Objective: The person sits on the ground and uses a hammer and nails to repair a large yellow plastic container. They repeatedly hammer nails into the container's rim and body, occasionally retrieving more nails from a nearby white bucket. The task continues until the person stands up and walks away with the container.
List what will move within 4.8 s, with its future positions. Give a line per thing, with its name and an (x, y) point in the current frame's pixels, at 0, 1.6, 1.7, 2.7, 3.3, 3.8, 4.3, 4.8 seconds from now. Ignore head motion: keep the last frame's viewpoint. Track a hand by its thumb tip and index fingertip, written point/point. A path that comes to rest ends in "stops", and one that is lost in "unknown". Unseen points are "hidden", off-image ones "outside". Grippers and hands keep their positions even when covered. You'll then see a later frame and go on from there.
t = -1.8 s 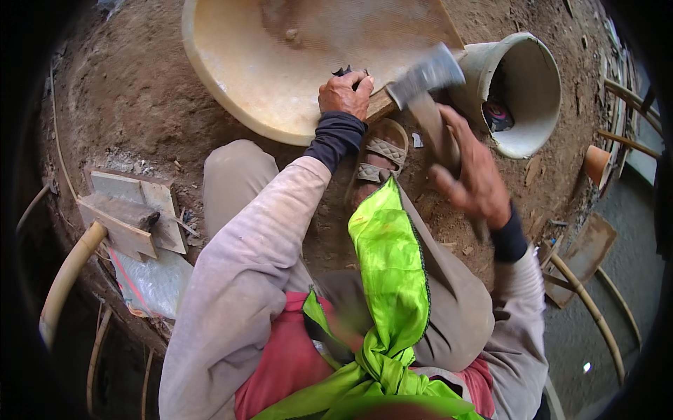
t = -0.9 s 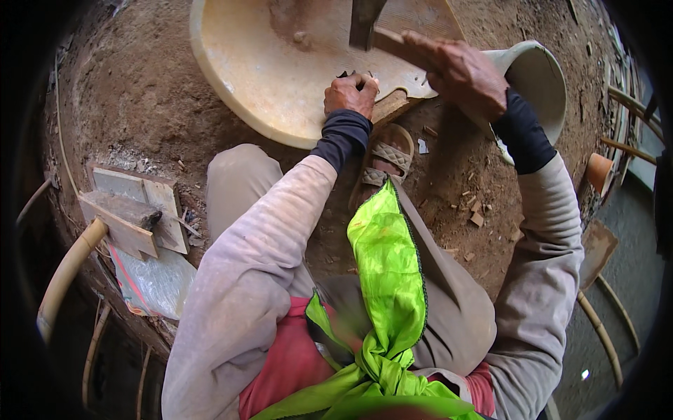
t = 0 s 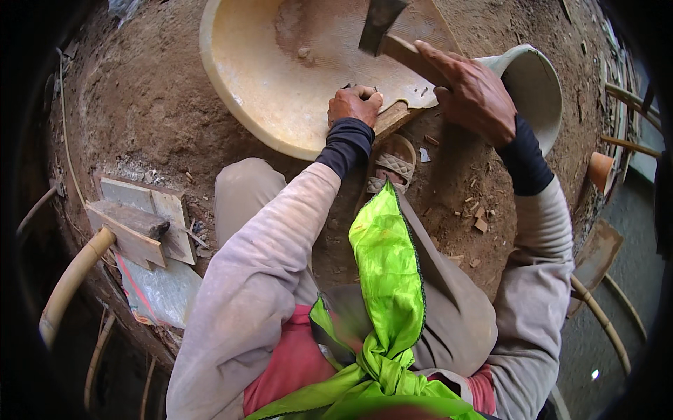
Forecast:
large yellow plastic container: (316, 63) (325, 80) (328, 81) (332, 82) (337, 78) (332, 75) (333, 84) (325, 88)
wooden-handled hatchet hammer: (415, 59) (404, 117) (404, 117) (405, 113) (403, 105) (382, 114) (420, 72) (422, 71)
left hand: (377, 97)/(371, 96) (228, 143)/(212, 123) (230, 144)/(215, 124) (239, 150)/(223, 117) (244, 166)/(225, 120) (246, 166)/(226, 122) (242, 154)/(225, 133) (241, 162)/(220, 120)
right hand: (444, 88)/(420, 45) (416, 155)/(419, 124) (418, 155)/(420, 124) (416, 149)/(420, 117) (409, 145)/(421, 111) (397, 154)/(401, 117) (428, 114)/(436, 74) (417, 126)/(427, 79)

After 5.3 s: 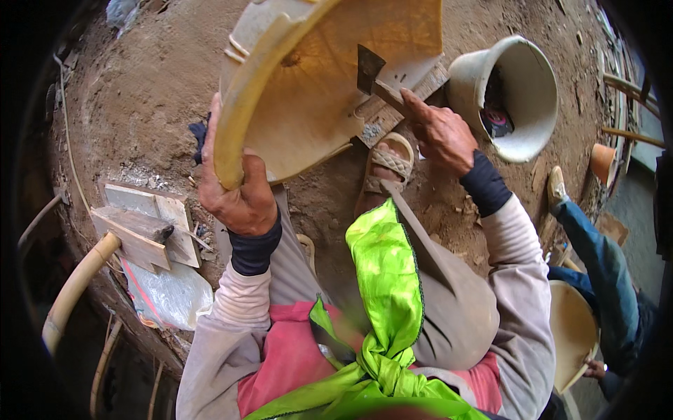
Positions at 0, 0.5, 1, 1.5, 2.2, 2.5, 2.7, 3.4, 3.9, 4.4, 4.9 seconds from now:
large yellow plastic container: (316, 76) (312, 86) (318, 73) (313, 82) (303, 68) (248, 57) (258, 49) (323, 82) (315, 82) (336, 84) (283, 34)
wooden-handled hatchet hammer: (391, 97) (399, 72) (386, 104) (394, 102) (403, 122) (435, 158) (443, 166) stops
left hand: (239, 162)/(218, 116) (241, 165)/(220, 122) (243, 158)/(227, 118) (241, 155)/(225, 121) (220, 150)/(202, 129) (165, 133)/(161, 126) (163, 126)/(161, 117) (326, 95)/(320, 55) (365, 113)/(361, 77) (300, 50)/(291, 16) outside
right hand: (416, 130)/(407, 88) (412, 123)/(410, 81) (399, 141)/(402, 98) (394, 136)/(406, 93) (406, 150)/(416, 131) (440, 176)/(450, 170) (448, 135)/(449, 121) (403, 86)/(390, 86) (388, 95)/(397, 86) (412, 114)/(412, 100) (400, 85)/(404, 67)

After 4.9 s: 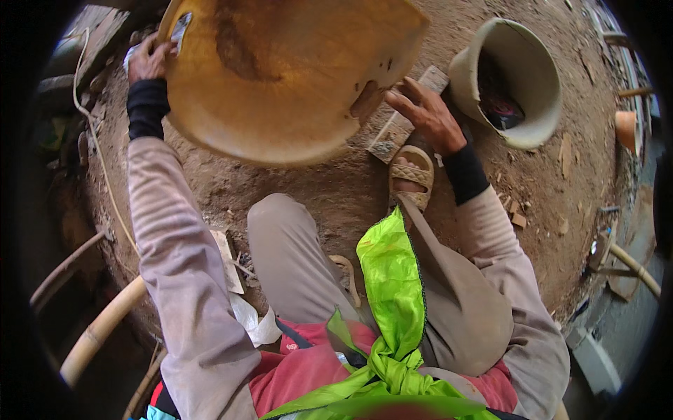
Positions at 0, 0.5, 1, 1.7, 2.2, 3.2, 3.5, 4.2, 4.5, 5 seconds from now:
large yellow plastic container: (289, 71) (266, 62) (223, 16) (325, 84) (320, 86) (317, 85) (313, 88) (310, 93) (312, 89) (313, 76)
short wooden plank: (408, 115) (406, 112) (406, 106) (415, 108) (406, 81) (414, 101) (414, 94) (416, 78) (415, 79) (413, 83)
left hand: (179, 40)/(175, 34) (169, 13)/(162, 3) unknown
right hand: (398, 99)/(401, 81) (384, 118)/(432, 107) (411, 121)/(414, 89) (405, 76)/(400, 64) (411, 97)/(411, 83) (435, 71)/(402, 79) (410, 57)/(394, 59) (416, 60)/(411, 64) (414, 58)/(407, 62) (470, 107)/(467, 96)

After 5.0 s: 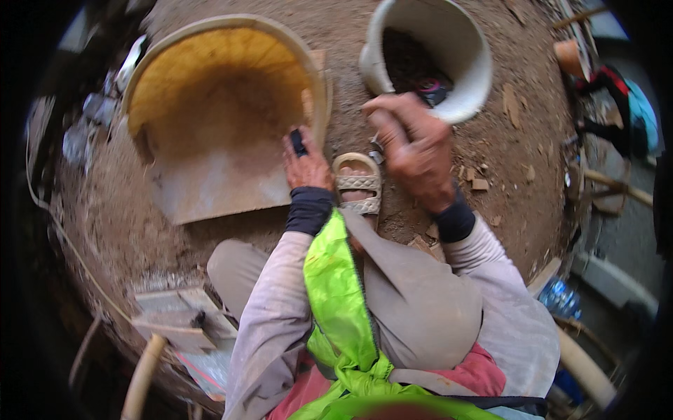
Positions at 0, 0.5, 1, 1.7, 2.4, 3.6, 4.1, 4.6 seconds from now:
small metal nail: hidden hidden hidden hidden hidden (375, 152) (315, 169) (309, 161)
left hand: (318, 156)/(301, 128) (317, 163)/(295, 127) (315, 167)/(294, 132) (317, 168)/(297, 133) (316, 166)/(295, 134) (362, 164)/(360, 152) (305, 165)/(303, 163) (306, 165)/(303, 164)
right hand: (385, 106)/(380, 95) (411, 55)/(405, 53) (428, 56)/(427, 54) (417, 77)/(420, 71) (427, 47)/(428, 44) (392, 148)/(394, 140) (334, 154)/(326, 148) (424, 105)/(419, 92)

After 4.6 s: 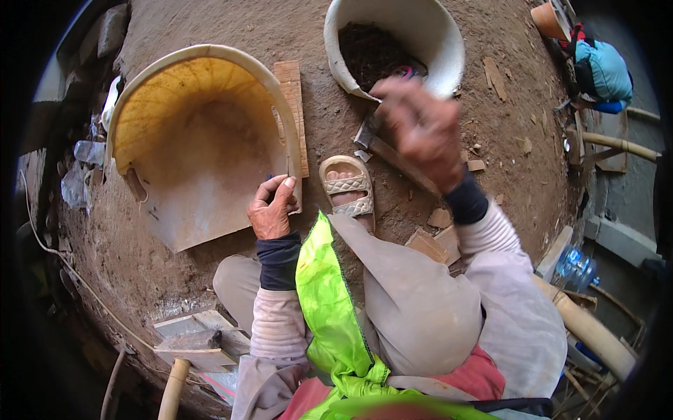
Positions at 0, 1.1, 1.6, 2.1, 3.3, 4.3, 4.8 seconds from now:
large yellow plastic container: (203, 147) (203, 147) (203, 147) (203, 147) (222, 166) (218, 165) (229, 161)
small metal nail: hidden hidden (396, 48) (350, 143) hidden hidden hidden
left hand: (287, 179)/(285, 177) (351, 154)/(344, 151) (348, 142)/(343, 138) (338, 153)/(338, 144) (285, 157)/(284, 154) (284, 154)/(282, 152) (169, 179)/(164, 182)
right hand: (389, 97)/(380, 85) (381, 46)/(385, 42) (409, 45)/(410, 43) (357, 156)/(358, 160) (305, 133)/(314, 129) (305, 138)/(306, 138) (307, 133)/(308, 128)

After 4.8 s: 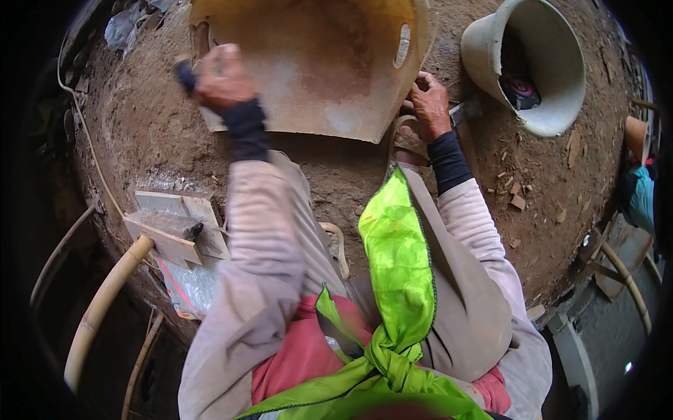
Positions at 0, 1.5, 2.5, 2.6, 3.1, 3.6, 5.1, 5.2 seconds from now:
large yellow plastic container: (310, 61) (279, 68) (258, 68) (259, 66) (265, 56) (277, 58) (290, 70) (293, 72)
small metal nail: hidden (417, 78) hidden hidden hidden hidden (404, 60) (402, 60)
left hand: (235, 49)/(228, 50) (173, 58)/(169, 43) (144, 88)/(143, 74) (141, 79)/(142, 67) (151, 56)/(150, 44) (160, 44)/(159, 34) (168, 51)/(165, 38) (169, 52)/(167, 37)
right hand: (402, 77)/(403, 73) (421, 98)/(423, 79) (441, 73)/(438, 72) (433, 88)/(433, 83) (406, 77)/(407, 83) (401, 72)/(408, 72) (417, 68)/(412, 59) (415, 68)/(411, 60)

